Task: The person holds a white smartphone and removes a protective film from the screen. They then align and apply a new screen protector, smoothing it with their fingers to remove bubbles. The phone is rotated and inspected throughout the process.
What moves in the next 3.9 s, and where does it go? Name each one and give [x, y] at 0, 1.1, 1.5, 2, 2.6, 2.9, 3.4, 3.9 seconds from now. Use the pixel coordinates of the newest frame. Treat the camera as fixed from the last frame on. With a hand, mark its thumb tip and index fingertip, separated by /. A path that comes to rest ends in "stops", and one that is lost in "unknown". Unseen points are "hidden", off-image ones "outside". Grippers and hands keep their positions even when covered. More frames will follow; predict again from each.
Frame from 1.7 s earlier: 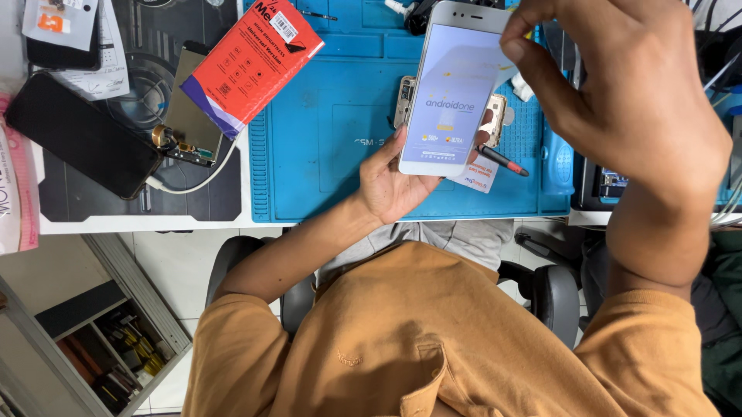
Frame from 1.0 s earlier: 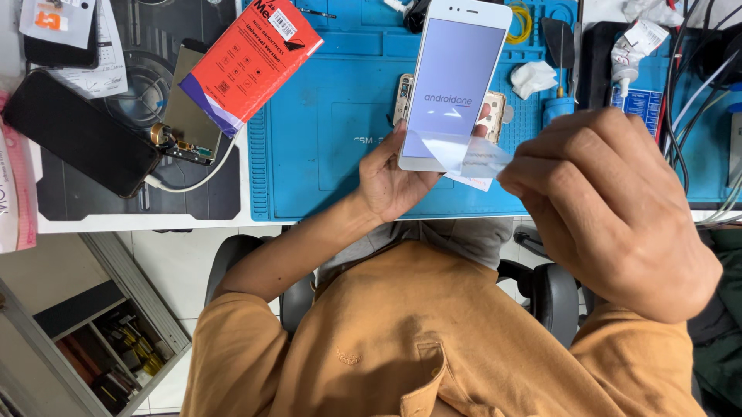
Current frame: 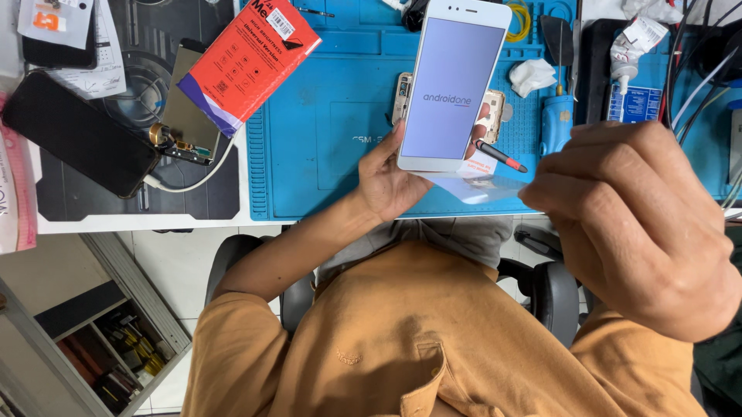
printed clear protective screen film: [471, 185] [463, 153] [465, 143] [470, 131] [469, 116] stops
left hand: [397, 120]/[461, 104] [400, 124]/[456, 108] [400, 127]/[451, 114] [401, 130]/[440, 116] [398, 129]/[459, 111] [397, 132]/[456, 118] [398, 131]/[454, 112] [397, 130]/[454, 119]
right hand: [555, 177]/[540, 175] [551, 124]/[547, 120] [552, 120]/[546, 107] [555, 102]/[553, 97] [551, 81]/[551, 74] [550, 71]/[551, 65] [544, 59]/[547, 56] [542, 63]/[545, 62]

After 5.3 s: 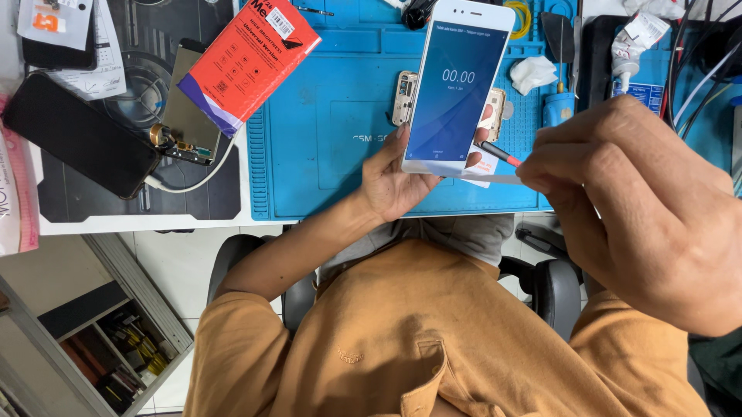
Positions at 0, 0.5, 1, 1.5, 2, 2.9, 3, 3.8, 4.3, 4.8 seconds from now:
printed clear protective screen film: [467, 175] [476, 177] [475, 145] [473, 137] [475, 128] [473, 117] [473, 117] [479, 123] [468, 113] [468, 116]
left hand: [402, 123]/[460, 107] [403, 127]/[463, 109] [402, 132]/[449, 123] [402, 129]/[466, 111] [402, 138]/[450, 120] [399, 136]/[456, 123] [399, 135]/[457, 116] [399, 138]/[443, 132] [402, 138]/[463, 120] [398, 137]/[469, 119]
right hand: [542, 161]/[540, 153] [545, 143]/[538, 135] [545, 101]/[553, 105] [545, 79]/[549, 89] [539, 68]/[554, 68] [545, 55]/[558, 57] [543, 57]/[557, 55] [546, 60]/[553, 66] [545, 43]/[547, 58] [549, 40]/[549, 57]

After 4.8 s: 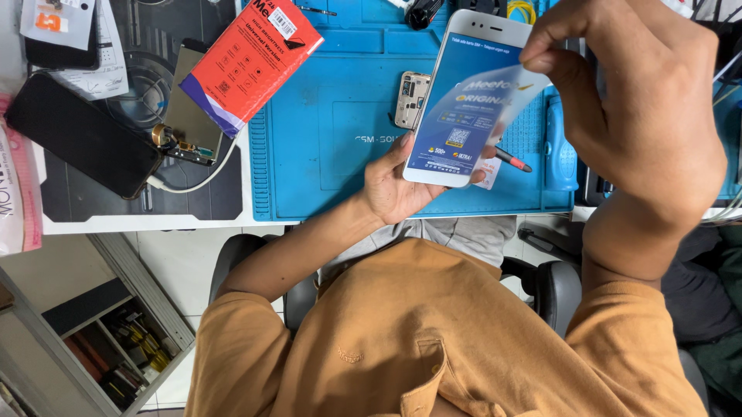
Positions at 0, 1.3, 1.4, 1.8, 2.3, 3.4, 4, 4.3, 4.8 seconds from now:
printed clear protective screen film: [474, 117] [479, 169] [478, 162] [482, 144] [481, 134] [479, 119] [473, 115] [470, 110] [474, 117]
left hand: [402, 137]/[474, 118] [404, 130]/[469, 114] [407, 131]/[467, 112] [405, 131]/[466, 115] [405, 134]/[456, 125] [404, 135]/[462, 134] [405, 138]/[474, 121] [404, 140]/[472, 124] [402, 144]/[468, 123]
right hand: [558, 40]/[559, 57] [565, 114]/[563, 130] [562, 104]/[559, 124] [567, 84]/[568, 98] [568, 58]/[567, 80] [568, 56]/[566, 64] [561, 47]/[562, 54] [558, 42]/[559, 49] [553, 46]/[553, 56]

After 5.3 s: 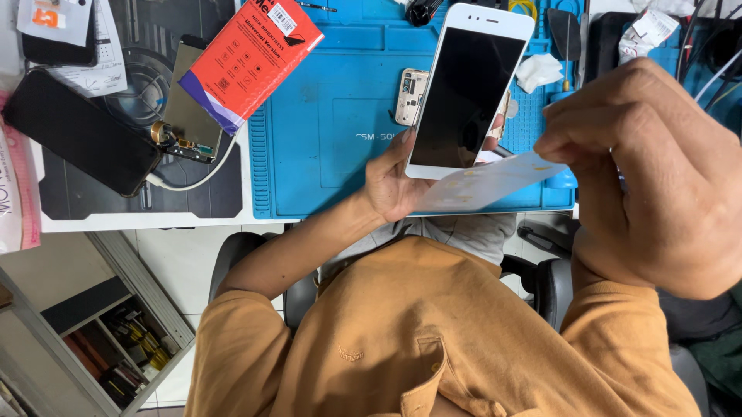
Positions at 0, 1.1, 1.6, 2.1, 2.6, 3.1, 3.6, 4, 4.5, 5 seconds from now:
printed clear protective screen film: [487, 183] [484, 141] [485, 136] [482, 127] hidden hidden hidden hidden hidden hidden
left hand: [406, 136]/[466, 121] [407, 134]/[423, 146] [406, 136]/[422, 150] [403, 137]/[437, 142] [403, 137]/[464, 132] [403, 139]/[466, 132] [406, 139]/[471, 125] stops
right hand: [577, 119]/[566, 130] [566, 74]/[564, 88] [562, 66]/[565, 85] [567, 57]/[564, 64] unknown

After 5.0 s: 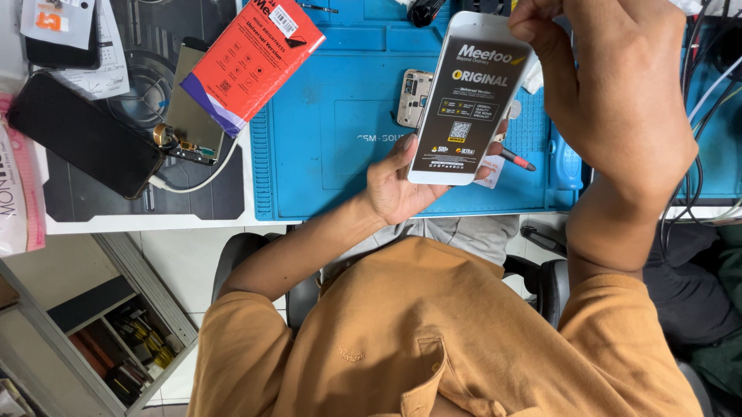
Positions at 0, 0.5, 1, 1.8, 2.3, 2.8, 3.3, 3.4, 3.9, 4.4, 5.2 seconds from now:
printed clear protective screen film: hidden hidden hidden [486, 156] [476, 118] [474, 109] [472, 106] [472, 106] [474, 106] [471, 104] [468, 103]
left hand: [407, 143]/[477, 124] [409, 142]/[476, 125] [408, 142]/[473, 122] [405, 135]/[452, 133] [407, 141]/[471, 126] [405, 147]/[475, 125] stops

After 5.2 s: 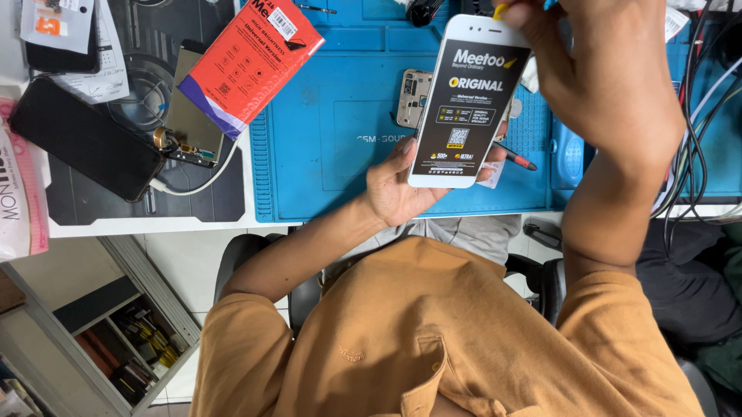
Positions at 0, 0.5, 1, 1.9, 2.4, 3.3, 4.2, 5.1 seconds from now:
white smartphone: [468, 101] [467, 98] [467, 98] [473, 108] [474, 112] [493, 128] stops
printed clear protective screen film: [468, 102] [467, 98] [467, 98] [473, 108] [474, 112] [493, 128] stops
left hand: [407, 144]/[478, 127] [403, 133]/[475, 120] [404, 135]/[471, 123] [411, 145]/[469, 131] [403, 135]/[485, 137] [409, 140]/[492, 161] [409, 144]/[491, 164] [415, 146]/[500, 160]
right hand: [533, 13]/[535, 9] [524, 50]/[536, 31] [501, 50]/outside [465, 123]/[574, 8] [541, 131]/[565, 2] [547, 153]/[522, 8] [546, 161]/[504, 21] [547, 162]/[506, 17]

